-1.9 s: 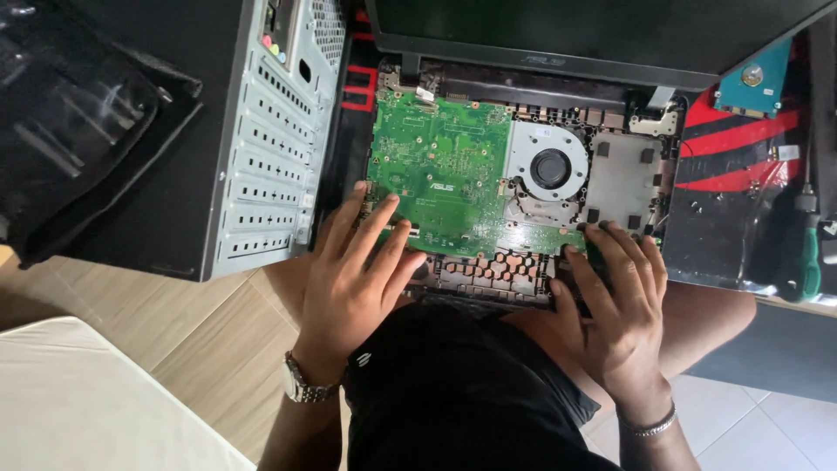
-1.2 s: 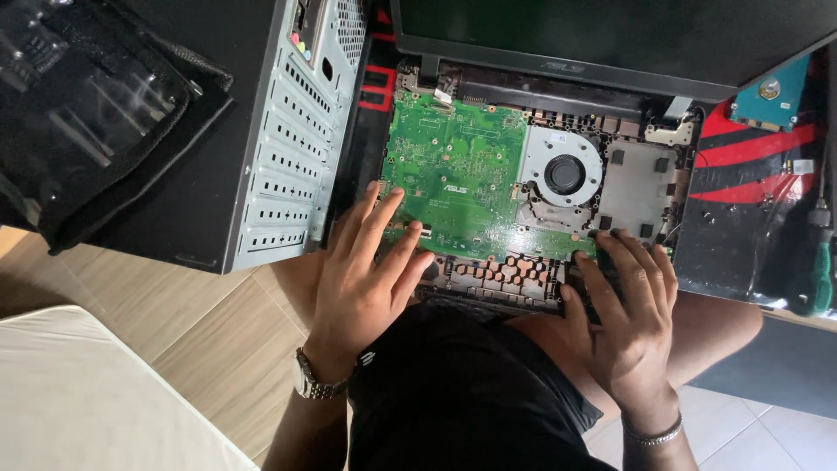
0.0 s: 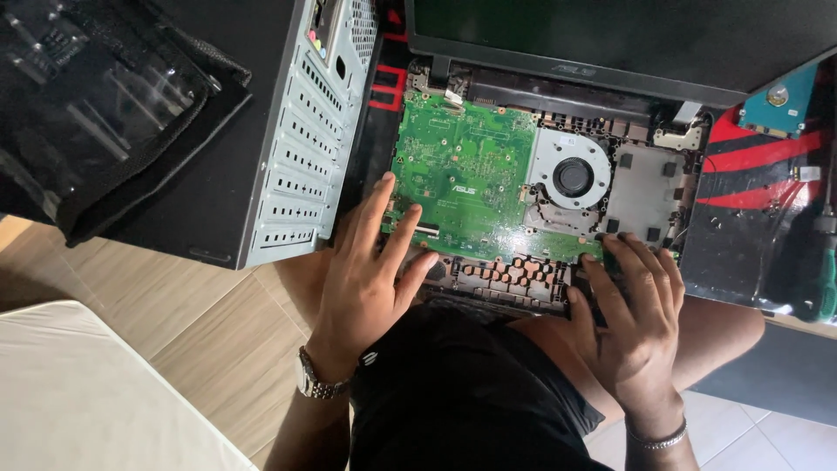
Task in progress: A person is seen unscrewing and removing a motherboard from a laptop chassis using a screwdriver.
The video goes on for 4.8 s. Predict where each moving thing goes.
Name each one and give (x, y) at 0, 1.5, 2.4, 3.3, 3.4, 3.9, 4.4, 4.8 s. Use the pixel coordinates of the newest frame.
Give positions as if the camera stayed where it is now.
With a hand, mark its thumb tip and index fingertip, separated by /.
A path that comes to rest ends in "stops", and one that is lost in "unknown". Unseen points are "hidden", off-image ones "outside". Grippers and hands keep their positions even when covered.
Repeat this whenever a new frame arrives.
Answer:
green-handled screwdriver: (828, 242) (828, 242) (828, 242) (828, 242) (828, 242) (819, 276) (754, 335) (747, 285)
left hand: (438, 256)/(420, 201) (447, 251)/(432, 210) (453, 257)/(460, 226) (531, 251)/(532, 220) (562, 257)/(567, 220) (583, 269)/(587, 197) (590, 276)/(607, 192) (586, 280)/(605, 191)
right hand: (574, 291)/(586, 259) (583, 288)/(599, 259) (646, 316)/(676, 285) (815, 313)/outside (825, 295)/outside outside outside/(821, 329) (795, 285)/(817, 255)

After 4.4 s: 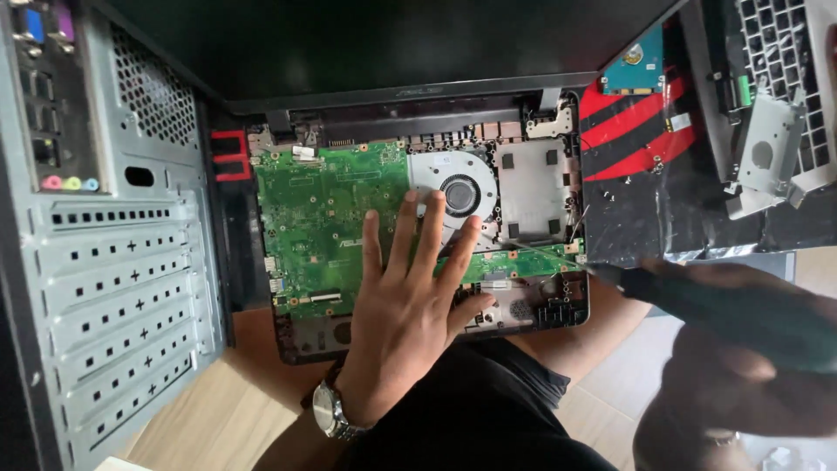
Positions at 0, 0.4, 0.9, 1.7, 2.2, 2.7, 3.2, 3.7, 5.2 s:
green-handled screwdriver: (667, 290) (638, 261) (644, 270) (618, 241) (569, 247) (574, 246) (560, 222) (563, 210) (602, 191)
left hand: (496, 293)/(478, 214) (495, 297)/(478, 211) (493, 295)/(477, 210) (495, 299)/(478, 214) (517, 275)/(500, 194) (562, 266)/(596, 242) (568, 241)/(574, 214) (571, 243)/(585, 210) (543, 242)/(543, 194)
right hand: (766, 330)/(715, 283) (666, 274)/(682, 232) (681, 340)/(662, 248) (659, 248)/(705, 202) (539, 313)/(617, 223) (567, 269)/(609, 241) (586, 268)/(593, 210) (601, 241)/(609, 200) (604, 210)/(699, 147)

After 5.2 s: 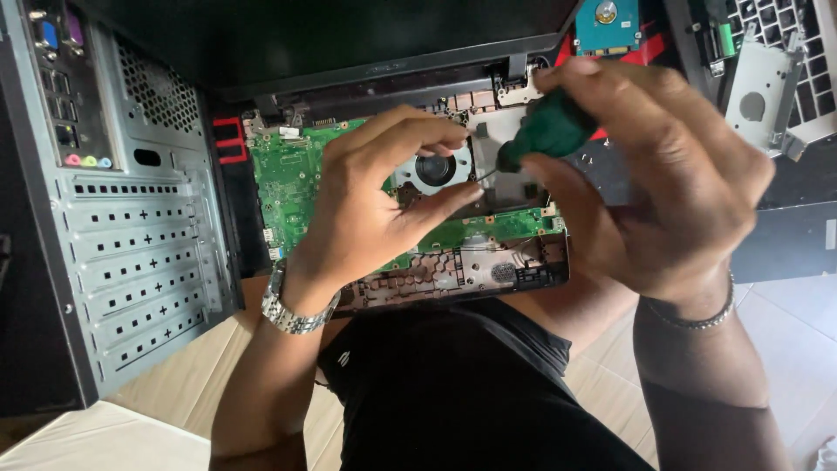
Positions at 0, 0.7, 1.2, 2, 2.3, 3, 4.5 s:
green-handled screwdriver: (536, 139) (756, 151) (828, 139) outside (776, 129) (519, 70) (493, 75)
left hand: (480, 190)/(468, 142) (578, 185)/(553, 203) (623, 158)/(590, 183) (627, 155)/(633, 155) (475, 196)/(469, 135) (463, 240)/(427, 155) (464, 240)/(430, 157)
right hand: (518, 150)/(577, 75) (756, 160)/outside (827, 139)/outside outside (788, 147)/outside (542, 67)/outside (489, 60)/(531, 1)

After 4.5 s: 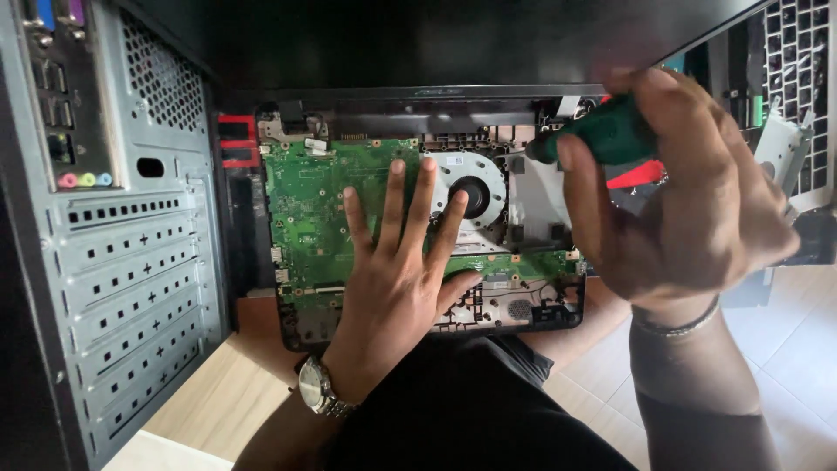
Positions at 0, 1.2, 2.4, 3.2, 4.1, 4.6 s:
green-handled screwdriver: (586, 137) (560, 141) (564, 131) (557, 111) (700, 165) hidden
left hand: (486, 274)/(466, 189) (552, 180)/(558, 144) (565, 166)/(564, 121) (532, 161)/(538, 108) (530, 199)/(549, 157) (641, 204)/(612, 224)
right hand: (577, 116)/(659, 74) (529, 169)/(572, 123) (617, 150)/(597, 72) (533, 174)/(600, 60) (756, 145)/outside unknown

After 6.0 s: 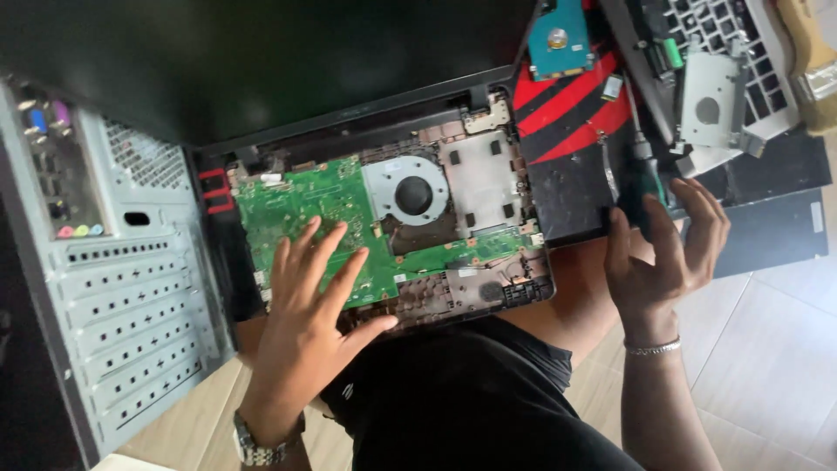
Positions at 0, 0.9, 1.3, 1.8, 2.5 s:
green laptop motherboard: (330, 238) (346, 235) (344, 238) (331, 234) (407, 238)
left hand: (397, 321)/(367, 249) (358, 335)/(324, 283) (355, 313)/(327, 269) (306, 309)/(291, 277) (362, 380)/(362, 373)
right hand: (621, 207)/(643, 203) (473, 275)/(452, 249) (492, 283)/(465, 259) (499, 268)/(499, 268) (546, 311)/(602, 262)

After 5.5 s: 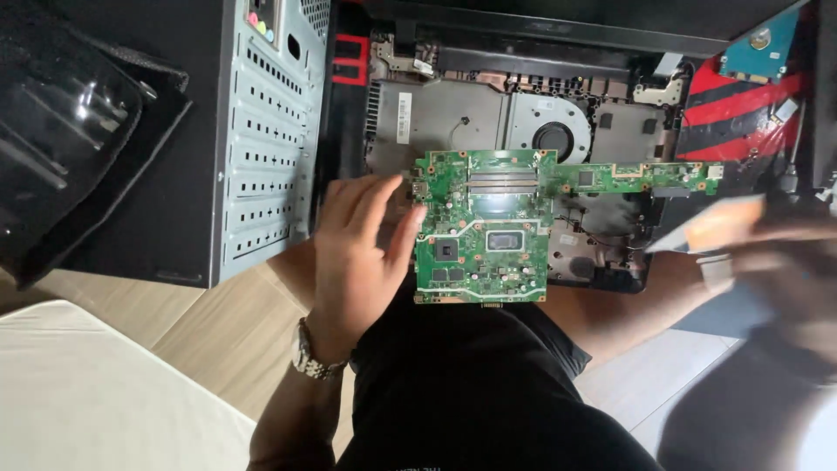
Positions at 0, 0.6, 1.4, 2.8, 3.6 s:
green-handled screwdriver: (789, 194) (789, 194) (789, 194) (789, 194) (782, 214)
green laptop motherboard: (497, 220) (492, 217) (493, 217) (496, 218) (537, 207)
copper heatsink: (713, 228) (480, 260) (463, 262) (472, 245) (524, 238)
left hand: (423, 208)/(406, 181) (436, 223)/(421, 196) (444, 284)/(432, 222) (440, 262)/(433, 231) (509, 245)/(514, 212)
right hand: (699, 255)/(704, 230) (526, 272)/(518, 228) (507, 262)/(481, 248) (521, 268)/(529, 243) (759, 233)/(814, 220)

